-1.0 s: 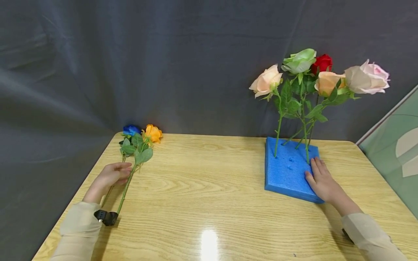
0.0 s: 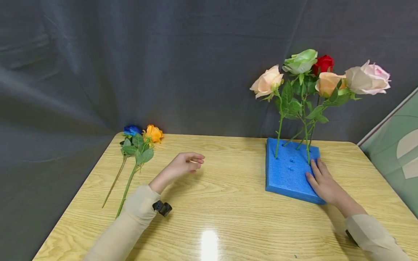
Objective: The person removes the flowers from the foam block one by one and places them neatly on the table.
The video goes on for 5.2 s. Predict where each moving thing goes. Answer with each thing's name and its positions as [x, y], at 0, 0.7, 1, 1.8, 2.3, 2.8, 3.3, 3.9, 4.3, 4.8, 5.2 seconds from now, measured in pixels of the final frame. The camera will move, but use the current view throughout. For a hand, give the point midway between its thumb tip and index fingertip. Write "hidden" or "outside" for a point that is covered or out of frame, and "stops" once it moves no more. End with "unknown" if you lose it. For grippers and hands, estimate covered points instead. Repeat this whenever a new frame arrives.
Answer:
pale peach rose: [276, 96] [276, 96] [276, 96] [276, 96] [276, 96] [268, 110] [263, 113] [259, 115] [254, 118] [251, 118] [250, 118]
left hand: [207, 161] [246, 158] [259, 155] [276, 149] [279, 148] [281, 149] [281, 150] [281, 152] [279, 153] stops

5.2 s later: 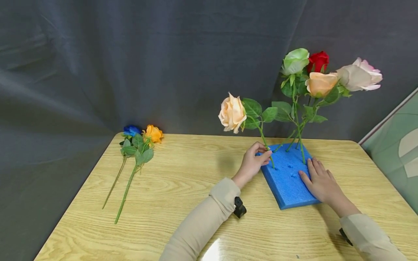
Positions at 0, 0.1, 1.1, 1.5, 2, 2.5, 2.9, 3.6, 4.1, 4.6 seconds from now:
pale peach rose: [249, 117] [249, 117] [245, 117] [245, 115] [245, 114] [244, 112] stops

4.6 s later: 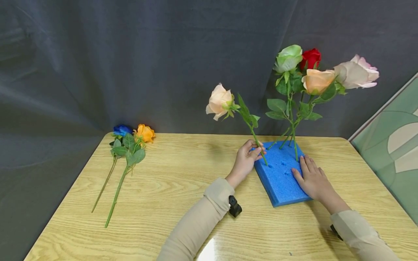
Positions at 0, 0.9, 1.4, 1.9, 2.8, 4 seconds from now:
pale peach rose: [236, 111] [214, 96] [204, 107] [201, 111] [186, 129] [158, 139]
left hand: [267, 147] [252, 131] [243, 133] [231, 142] [200, 160] [165, 170]

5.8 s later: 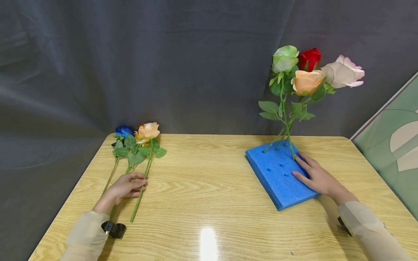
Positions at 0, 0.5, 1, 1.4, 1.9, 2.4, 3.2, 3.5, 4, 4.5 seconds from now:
left hand: [150, 179] [150, 180] [149, 175] [178, 165] [238, 158] [253, 149] [269, 149] [270, 149] stops

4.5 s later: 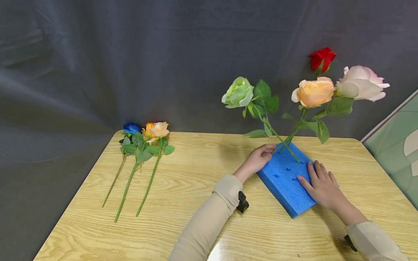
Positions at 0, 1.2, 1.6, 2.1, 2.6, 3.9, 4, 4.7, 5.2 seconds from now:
light green rose: [256, 110] [261, 104] [267, 108] [251, 117] [240, 122] [233, 124] [232, 124] [231, 127] [224, 121]
left hand: [279, 150] [286, 141] [291, 141] [285, 141] [278, 140] [274, 141] [274, 141] [276, 143] [264, 137]

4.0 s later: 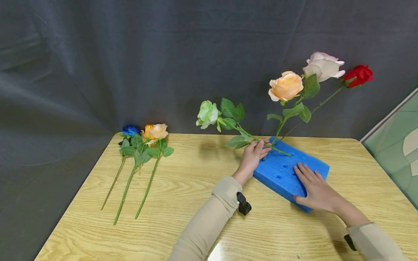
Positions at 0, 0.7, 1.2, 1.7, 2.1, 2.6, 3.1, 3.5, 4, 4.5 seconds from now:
light green rose: [230, 125] [229, 128] [222, 122] [213, 122] [214, 122] [212, 129] [210, 136] [200, 141] [189, 146] [181, 148]
left hand: [272, 142] [274, 143] [261, 137] [250, 137] [247, 144] [236, 156] [221, 168] [209, 172] [196, 174] [186, 174]

